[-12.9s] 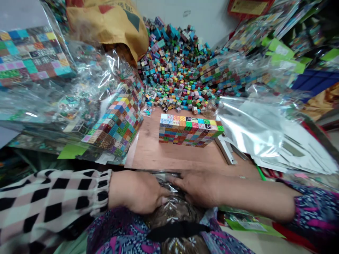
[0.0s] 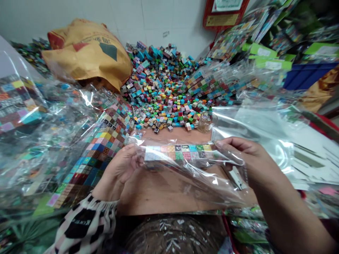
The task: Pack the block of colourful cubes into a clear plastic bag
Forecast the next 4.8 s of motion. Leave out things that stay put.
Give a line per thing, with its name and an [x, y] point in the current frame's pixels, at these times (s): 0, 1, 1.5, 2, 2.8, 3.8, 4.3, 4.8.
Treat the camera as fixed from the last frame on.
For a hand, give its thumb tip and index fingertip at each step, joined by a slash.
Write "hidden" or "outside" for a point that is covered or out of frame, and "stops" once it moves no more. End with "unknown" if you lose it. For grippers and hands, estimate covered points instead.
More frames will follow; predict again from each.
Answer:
clear plastic bag: [191, 169] [185, 166] [186, 165] [188, 166] [188, 159] [189, 158] [189, 159] [188, 144]

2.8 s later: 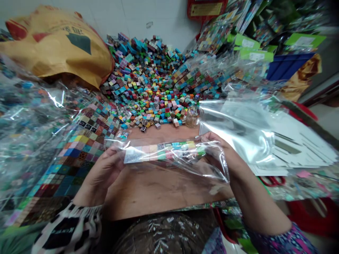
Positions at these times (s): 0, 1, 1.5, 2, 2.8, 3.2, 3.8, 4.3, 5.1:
clear plastic bag: [171, 158] [173, 157] [172, 158] [166, 144] [160, 110] [166, 102] [161, 190] [162, 194] [172, 130]
left hand: [130, 151]/[128, 144] [124, 154]/[125, 149] [130, 177]/[126, 180] [90, 130]/[105, 148] [127, 141]/[95, 127] [136, 142]/[127, 140] unknown

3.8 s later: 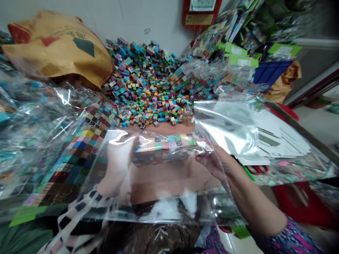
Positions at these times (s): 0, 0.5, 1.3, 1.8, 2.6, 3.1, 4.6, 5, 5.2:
clear plastic bag: [162, 176] [163, 176] [171, 123] [159, 130] [160, 131] stops
right hand: [196, 143]/[199, 142] [198, 163]/[196, 152] [203, 103]/[197, 111] [198, 140]/[197, 140] [195, 146]/[199, 147] [195, 144]/[199, 146] [197, 148]/[202, 145] [195, 147]/[202, 147] [195, 146]/[203, 148]

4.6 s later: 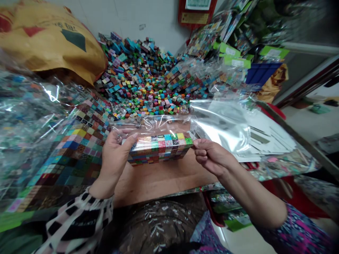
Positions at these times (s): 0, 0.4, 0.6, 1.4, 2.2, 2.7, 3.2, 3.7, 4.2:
left hand: [138, 134]/[130, 132] [139, 134]/[130, 133] [139, 134]/[131, 133] [138, 135]/[130, 133] [119, 133]/[131, 135] [121, 145]/[122, 150] [122, 145]/[124, 154] [123, 154]/[117, 154] unknown
right hand: [193, 146]/[198, 143] [191, 145]/[198, 146] [191, 145]/[199, 147] [190, 141]/[192, 142] [186, 145]/[188, 143] [185, 146]/[189, 144] stops

